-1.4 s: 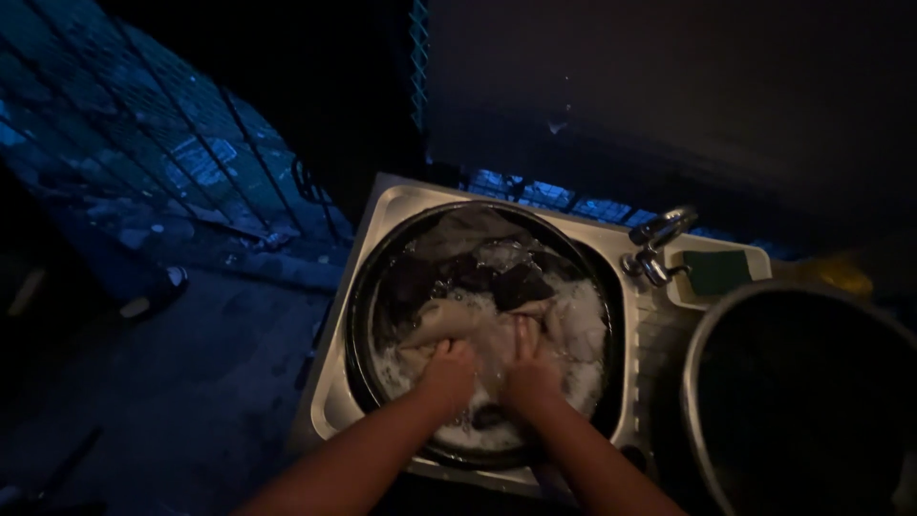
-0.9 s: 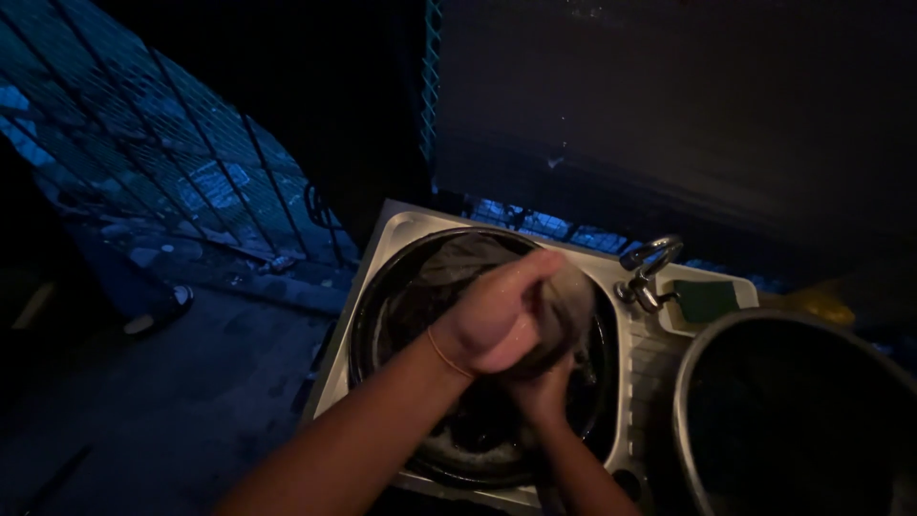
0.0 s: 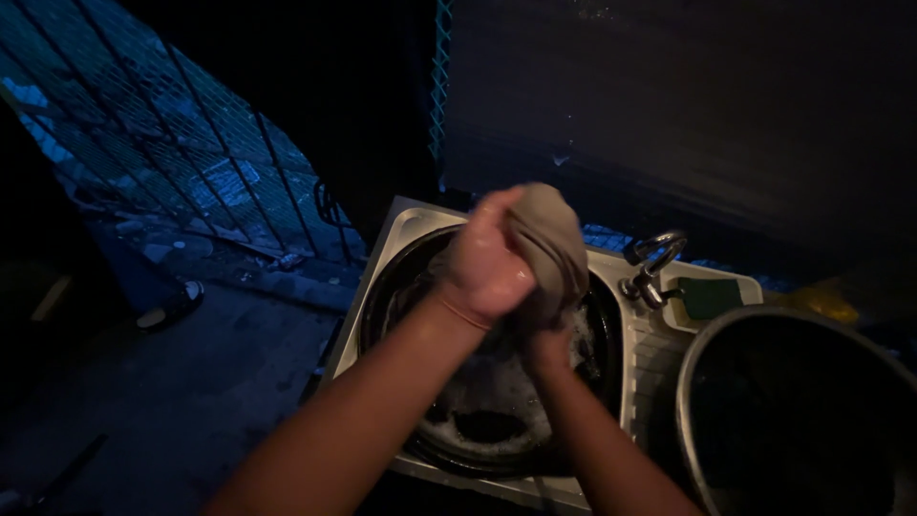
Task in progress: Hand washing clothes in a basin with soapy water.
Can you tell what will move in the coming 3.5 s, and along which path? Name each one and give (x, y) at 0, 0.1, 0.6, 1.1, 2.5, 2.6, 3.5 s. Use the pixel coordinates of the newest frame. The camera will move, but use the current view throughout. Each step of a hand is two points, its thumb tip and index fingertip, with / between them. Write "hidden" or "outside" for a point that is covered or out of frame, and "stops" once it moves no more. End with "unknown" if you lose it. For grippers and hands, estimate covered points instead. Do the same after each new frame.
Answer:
beige wet garment: (549, 255) (527, 245) (477, 278) (533, 293) (537, 343) (536, 346) (530, 295)
left hand: (497, 184)/(526, 189) (445, 188)/(474, 189) (448, 263)/(507, 268) (492, 278)/(526, 264) (573, 381)/(573, 356) (565, 385)/(567, 357) (522, 296)/(486, 245)
right hand: (539, 292)/(558, 271) (578, 268)/(580, 250) (465, 296)/(485, 249) (572, 314)/(562, 293) (546, 340)/(541, 334) (549, 335)/(543, 329) (586, 283)/(541, 274)

